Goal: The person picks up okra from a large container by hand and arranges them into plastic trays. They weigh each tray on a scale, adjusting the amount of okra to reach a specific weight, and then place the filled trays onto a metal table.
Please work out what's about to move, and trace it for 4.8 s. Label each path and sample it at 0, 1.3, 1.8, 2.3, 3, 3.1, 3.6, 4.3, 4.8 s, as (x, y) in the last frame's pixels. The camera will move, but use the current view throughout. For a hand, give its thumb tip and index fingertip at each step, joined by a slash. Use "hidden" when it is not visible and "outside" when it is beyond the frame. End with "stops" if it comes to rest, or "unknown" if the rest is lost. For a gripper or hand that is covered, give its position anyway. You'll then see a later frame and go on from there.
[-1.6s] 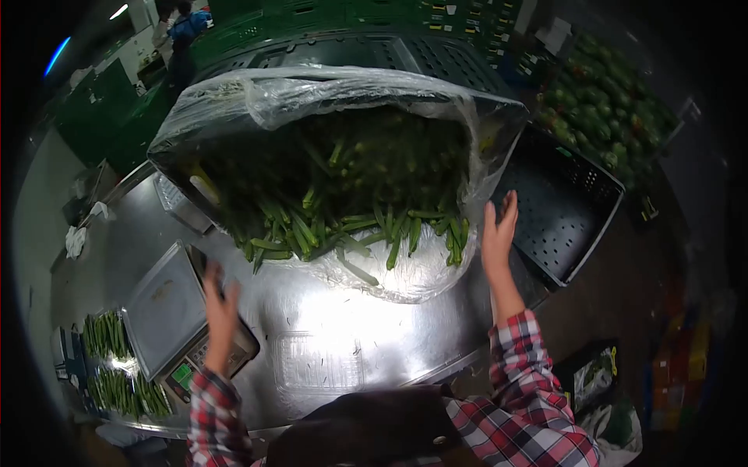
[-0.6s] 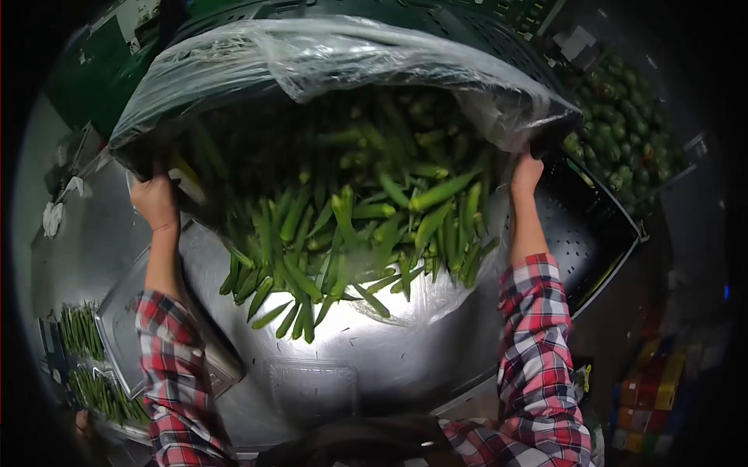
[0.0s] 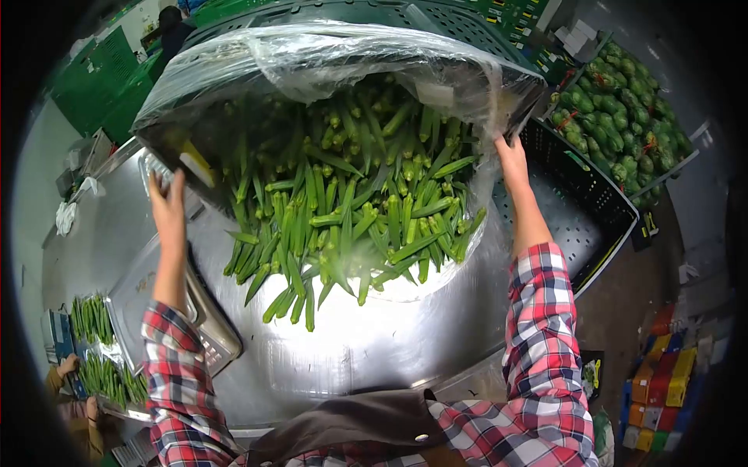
plastic-lined crate of okra: (339, 123) (337, 140) stops
clear plastic tray: (313, 367) (313, 367) (313, 367) (313, 367) (313, 367) (313, 367) (324, 382) (324, 380) (317, 387)
handful of okra: hidden hidden hidden (359, 271) (332, 330) (300, 362) (325, 379) stops
pale okra pod: hidden hidden hidden hidden hidden hidden hidden (471, 267) (558, 227)
left hand: (175, 175)/(155, 169) (326, 293)/(288, 274) (328, 287)/(310, 273) (366, 316)/(357, 290) (300, 388)/(273, 368) (279, 386)/(255, 367) (317, 399)/(284, 374) (294, 409)/(289, 393) (280, 414)/(270, 404)
right hand: (496, 133)/(500, 132) (355, 282)/(372, 241) (330, 282)/(368, 244) (342, 290)/(364, 238) (342, 355)/(316, 327) (328, 381)/(297, 361) (358, 226)/(366, 215) (491, 255)/(486, 259) (533, 262)/(527, 259)

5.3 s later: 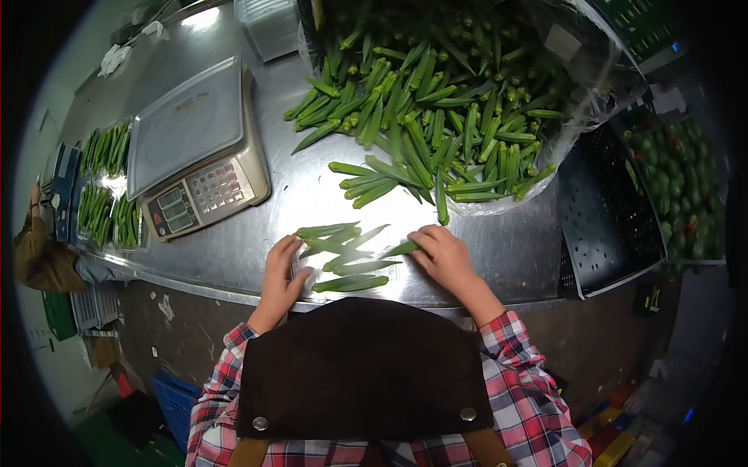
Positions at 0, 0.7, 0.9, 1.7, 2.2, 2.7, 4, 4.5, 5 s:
clear plastic tray: (345, 259) (346, 257) (345, 258) (343, 261) (341, 261) (340, 259) (179, 145) (179, 145) (169, 152)
handful of okra: (365, 184) (353, 181) (349, 181) (339, 245) hidden hidden hidden hidden hidden
left hand: (309, 271)/(301, 244) (332, 294)/(324, 247) (332, 295)/(320, 244) (325, 280)/(311, 239) (301, 265)/(284, 247) (294, 257)/(286, 239) (179, 224)/(188, 221) (197, 259)/(211, 254) (167, 192)/(177, 182)
right hand: (411, 256)/(409, 240) (369, 193)/(350, 155) (365, 193)/(344, 161) (386, 251)/(392, 227) (401, 199)/(405, 193) (400, 201)/(402, 197) (335, 209)/(335, 206) (313, 219)/(315, 217) (307, 223)/(311, 225)

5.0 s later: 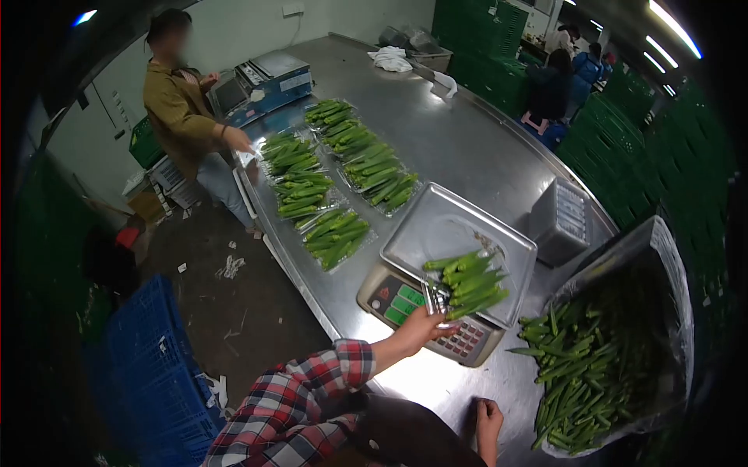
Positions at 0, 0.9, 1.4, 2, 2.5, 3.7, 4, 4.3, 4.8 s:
clear plastic tray: (467, 284) (306, 130) (270, 136) (276, 135) hidden hidden hidden hidden hidden
clear plastic tray: hidden hidden hidden (574, 229) (472, 433) (509, 437) stops
okra pod: hidden hidden hidden hidden hidden (545, 380) (475, 438) (464, 432) hidden
handful of okra: hidden hidden hidden hidden hidden (553, 400) (547, 400) (551, 398) (497, 428)
left hand: (446, 315)/(451, 311) (286, 149)/(292, 150) (254, 145)/(258, 151) (257, 137)/(257, 135) (468, 318)/(488, 305) (539, 393)/(541, 382) (462, 435)/(484, 428) (448, 437)/(477, 416) (474, 448)/(508, 417)
right hand: (481, 401)/(479, 403) (559, 225)/(563, 221) (565, 228)/(568, 228) (574, 272)/(577, 260) (477, 449)/(483, 444) (538, 411)/(567, 402) (535, 420)/(555, 401) (537, 419)/(556, 401) (502, 434)/(517, 415)

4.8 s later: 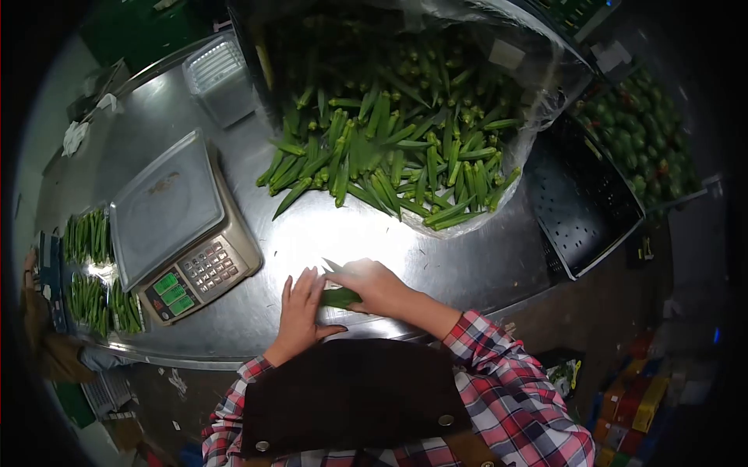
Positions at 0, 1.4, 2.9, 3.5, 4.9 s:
clear plastic tray: (351, 298) (341, 286) (341, 300) (349, 293) (334, 298)
handful of okra: hidden (383, 182) (334, 284) (346, 279) hidden
left hand: (343, 329)/(321, 277) (333, 183)/(316, 156) (327, 344)/(314, 311) (339, 331)/(319, 283) (275, 299)/(285, 283)
right hand: (353, 289)/(337, 262) (369, 197)/(387, 167) (349, 281)/(321, 263) (396, 291)/(398, 281) (350, 274)/(357, 260)

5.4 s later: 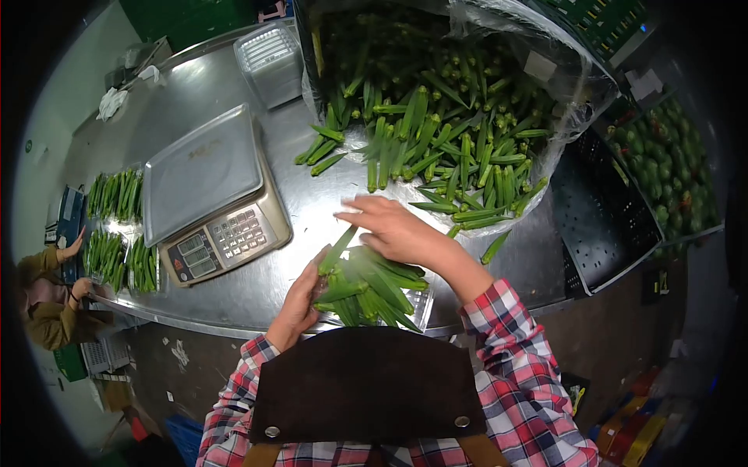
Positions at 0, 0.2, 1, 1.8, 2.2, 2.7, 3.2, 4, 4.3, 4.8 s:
clear plastic tray: (374, 290) (358, 278) (186, 180) (183, 183) (183, 183) (183, 183) (183, 183) (186, 168) (190, 169) (195, 183)
okra pod: (349, 220) (329, 219) hidden hidden hidden hidden hidden hidden hidden hidden
okra pod: hidden hidden hidden hidden (175, 196) (288, 304) (285, 314) stops
left hand: (312, 263)/(328, 250) (293, 260)/(307, 246) (157, 195)/(152, 188) (128, 217)/(125, 209) (162, 210)/(158, 195) (262, 305)/(263, 294) (157, 259)/(153, 244) (192, 196)/(165, 165) (192, 195)/(163, 163) (156, 212)/(144, 197)
right hand: (369, 233)/(349, 213) (351, 228)/(348, 216) (340, 223)/(340, 217) (293, 275)/(293, 269) (236, 223)/(234, 217) (281, 208)/(282, 205) (217, 194)/(218, 179) (199, 154)/(191, 152) (203, 141)/(200, 132) (207, 148)/(216, 148)

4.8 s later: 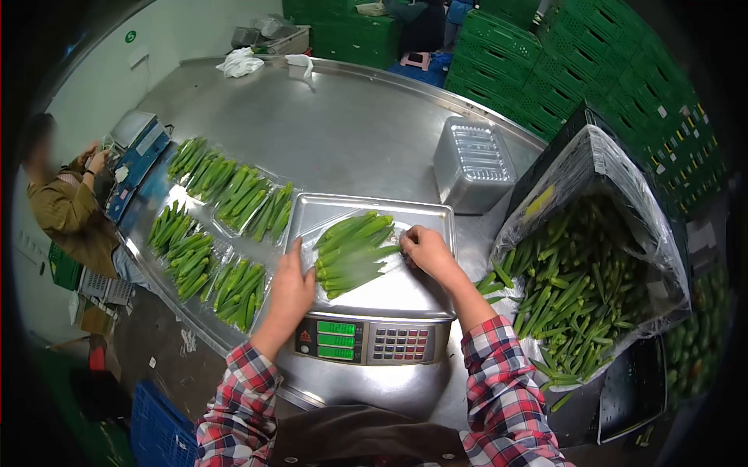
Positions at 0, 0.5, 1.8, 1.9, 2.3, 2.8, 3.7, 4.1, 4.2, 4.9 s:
clear plastic tray: (354, 252) (306, 248) (144, 218) (144, 218) (144, 218) hidden hidden hidden hidden hidden
clear plastic tray: hidden hidden hidden hidden hidden (540, 341) (500, 412) stops
okra pod: (396, 414) (396, 414) (396, 414) (396, 414) (396, 414) (396, 414) (465, 404) (485, 421) stops
handful of okra: hidden hidden hidden hidden hidden hidden (529, 360) (554, 365) (558, 377) (555, 390)
left hand: (308, 274)/(295, 243) (242, 274)/(258, 266) (127, 238)/(134, 239) (121, 241)/(127, 243) (129, 273)/(136, 266) (405, 412)/(409, 394) (468, 412)/(470, 406) (480, 424)/(487, 418) (450, 441)/(454, 434) (450, 441)/(449, 434)
right hand: (403, 238)/(405, 239) (349, 239)/(350, 237) (486, 169)/(491, 163) (486, 170)/(490, 167) (470, 166)/(473, 158) (550, 385)/(551, 380) (531, 371)/(531, 363) (557, 375)/(561, 367) (562, 382)/(567, 370) (557, 398)/(565, 385)

